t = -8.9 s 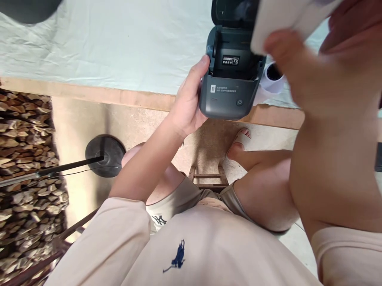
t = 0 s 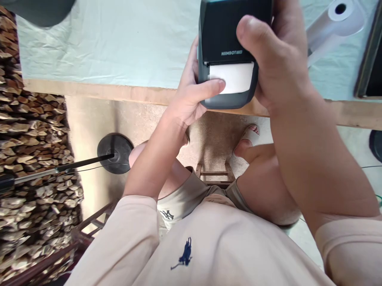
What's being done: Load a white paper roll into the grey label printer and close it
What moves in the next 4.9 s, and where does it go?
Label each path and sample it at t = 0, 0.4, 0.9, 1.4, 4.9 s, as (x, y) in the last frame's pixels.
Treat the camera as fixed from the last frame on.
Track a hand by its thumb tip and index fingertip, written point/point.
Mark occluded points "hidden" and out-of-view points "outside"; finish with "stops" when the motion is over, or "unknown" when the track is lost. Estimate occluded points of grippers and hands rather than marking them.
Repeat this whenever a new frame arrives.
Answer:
grey label printer: (230, 52) (230, 57) (233, 68) (236, 78) (240, 49)
white paper roll with wide core: (230, 78) (229, 85) (234, 85) stops
left hand: (223, 76)/(223, 18) (221, 62)/(228, 27) unknown
right hand: (247, 22)/outside (237, 53)/outside unknown

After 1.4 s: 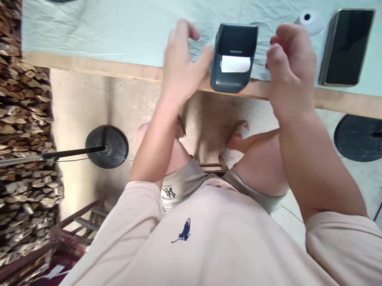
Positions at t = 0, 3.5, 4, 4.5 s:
grey label printer: (234, 58) (239, 33) (234, 35) (231, 42)
white paper roll with wide core: (235, 64) (234, 61) (235, 31) (233, 47)
left hand: (200, 55)/(194, 47) (207, 16)/(237, 12) (212, 8)/(239, 14) (220, 27)/(227, 35)
right hand: (271, 50)/(267, 47) (257, 11)/(261, 2) (262, 4)/outside (241, 59)/(233, 38)

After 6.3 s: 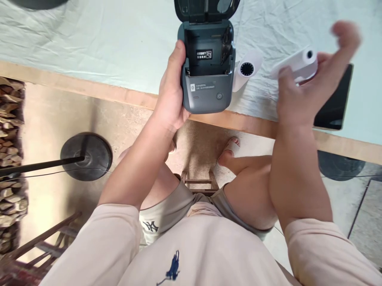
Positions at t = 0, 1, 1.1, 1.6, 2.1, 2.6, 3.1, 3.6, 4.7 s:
grey label printer: (207, 68) (214, 71) (215, 71) (217, 75) (212, 80) (212, 75) (213, 71) (218, 79) (214, 76)
white paper roll with narrow core: hidden (213, 75) (214, 72) (218, 95) (210, 100) (210, 92) (216, 70) (224, 79) (296, 49)
left hand: (180, 42)/(211, 38) (206, 65)/(208, 64) (212, 78)/(210, 63) (215, 96)/(201, 35) (209, 68)/(216, 60) (186, 49)/(214, 57) (191, 41)/(216, 50) (205, 55)/(220, 60) (194, 49)/(219, 58)

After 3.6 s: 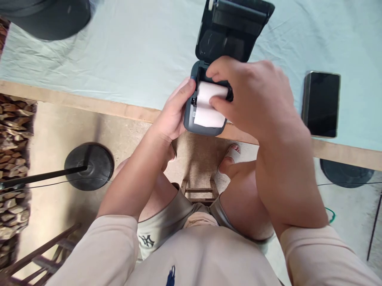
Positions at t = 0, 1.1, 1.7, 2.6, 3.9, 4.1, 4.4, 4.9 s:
white paper roll with narrow core: (212, 97) (281, 66) (289, 68) stops
white paper roll with wide core: (233, 86) (233, 86) (248, 85) (211, 84) (211, 99) (211, 98) (200, 116) (202, 110)
left hand: (194, 76)/(209, 79) (185, 71)/(209, 78) (186, 71)/(209, 79) (192, 73)/(207, 81) (212, 100)/(210, 76) (209, 107)/(207, 68) (197, 79)/(203, 71) (176, 70)/(199, 75)
right hand: (219, 100)/(211, 84) (278, 79)/(290, 52) (244, 96)/(244, 76) (226, 85)/(227, 82) unknown

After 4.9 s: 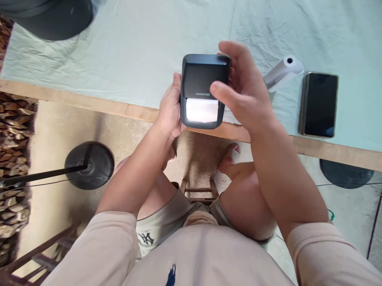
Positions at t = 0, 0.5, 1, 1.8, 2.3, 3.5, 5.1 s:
grey label printer: (204, 91) (209, 93) (215, 98) (209, 93) stops
white paper roll with narrow core: (281, 72) (281, 72) (281, 72) (281, 72) (281, 72) (296, 36) (209, 107)
white paper roll with wide core: (202, 110) (209, 89) (216, 100) (262, 79) (261, 90) stops
left hand: (176, 71)/(198, 76) (195, 72)/(212, 77) (202, 77)/(216, 80) (189, 67)/(210, 79) (188, 67)/(208, 79) (189, 68)/(207, 79) (206, 101)/(203, 76)
right hand: (210, 95)/(214, 51) (235, 68)/(240, 62) (226, 103)/(212, 83) (248, 90)/(261, 73) (287, 83)/(302, 57) (284, 62)/outside unknown

